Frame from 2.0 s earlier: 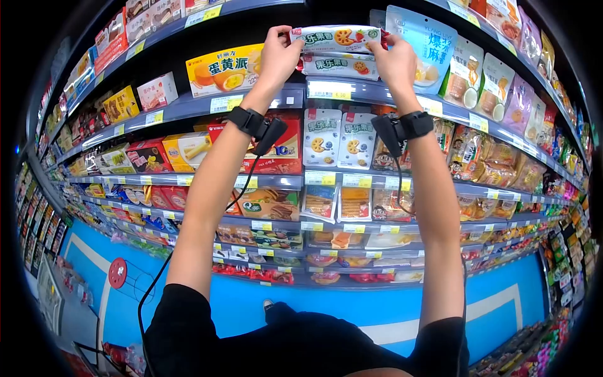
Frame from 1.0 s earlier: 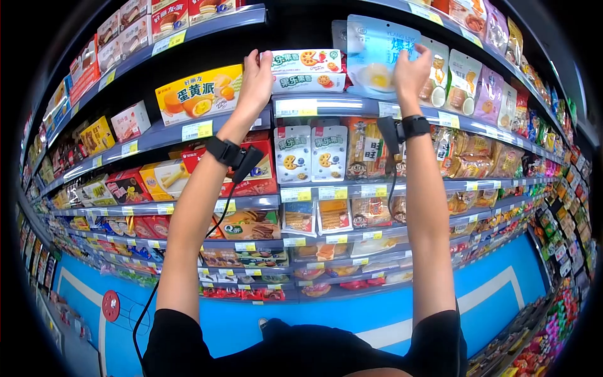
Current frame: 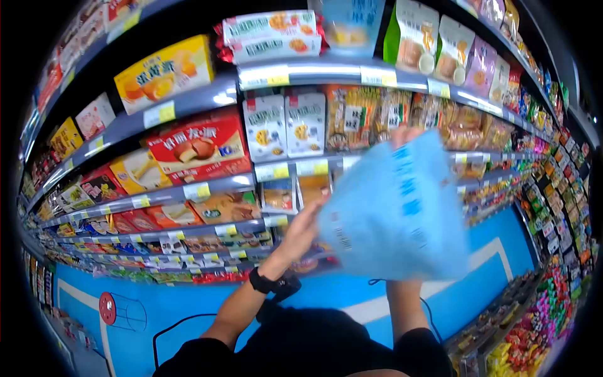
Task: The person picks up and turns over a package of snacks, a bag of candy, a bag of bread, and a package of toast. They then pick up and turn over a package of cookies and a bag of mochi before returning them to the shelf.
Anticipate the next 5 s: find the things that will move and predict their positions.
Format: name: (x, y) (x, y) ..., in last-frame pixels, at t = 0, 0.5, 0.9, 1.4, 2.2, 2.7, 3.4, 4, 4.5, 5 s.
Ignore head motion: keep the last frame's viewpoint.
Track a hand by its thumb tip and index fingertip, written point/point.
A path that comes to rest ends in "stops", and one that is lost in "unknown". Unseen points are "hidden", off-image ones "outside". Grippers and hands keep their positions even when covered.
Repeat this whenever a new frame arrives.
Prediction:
light blue mochi bag: (396, 209) (326, 255) (303, 239) (299, 241) (304, 241) (323, 229) (321, 249) (312, 257) (312, 259) (310, 266)
left hand: (319, 213)/(332, 202) (251, 247)/(291, 239) (277, 285)/(279, 260) (290, 279)/(283, 254) (282, 269)/(273, 251) (292, 259)/(282, 240) (302, 261)/(300, 249) (298, 271)/(296, 259) (298, 271)/(296, 261) (294, 259)/(296, 255)
right hand: (419, 152)/(402, 144) (362, 216)/(341, 212) (356, 232)/(330, 226) (322, 254)/(315, 248) (312, 272)/(313, 255) (329, 262)/(328, 243) (330, 268)/(329, 252) (332, 262)/(326, 252) (336, 256)/(327, 251) (328, 264)/(323, 257)

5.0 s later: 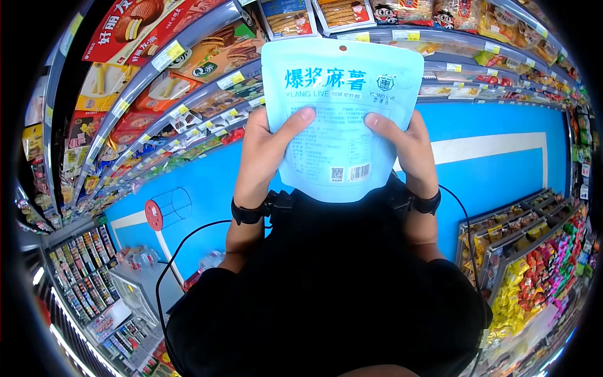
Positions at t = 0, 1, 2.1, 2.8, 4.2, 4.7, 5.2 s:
light blue mochi bag: (340, 118) (330, 110) outside hidden hidden hidden hidden
left hand: (309, 110)/(314, 100) (292, 107)/(300, 100) (326, 3)/outside unknown
right hand: (370, 117)/(361, 101) (381, 107)/(360, 94) (425, 34)/outside unknown

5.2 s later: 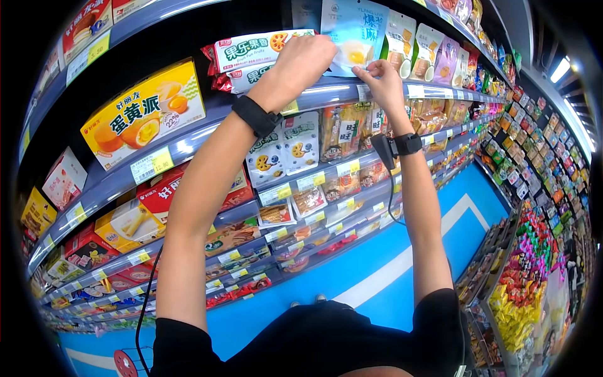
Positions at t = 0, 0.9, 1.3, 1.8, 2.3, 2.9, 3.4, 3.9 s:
left hand: (322, 55)/(322, 55) (392, 82)/(387, 78) (417, 195)/(413, 182) (424, 206)/(419, 188) (396, 198)/(386, 181) (412, 236)/(400, 228) outside outside
right hand: (355, 67)/(370, 69) (398, 89)/(398, 90) (419, 186)/(404, 178) (416, 199)/(399, 203) unknown

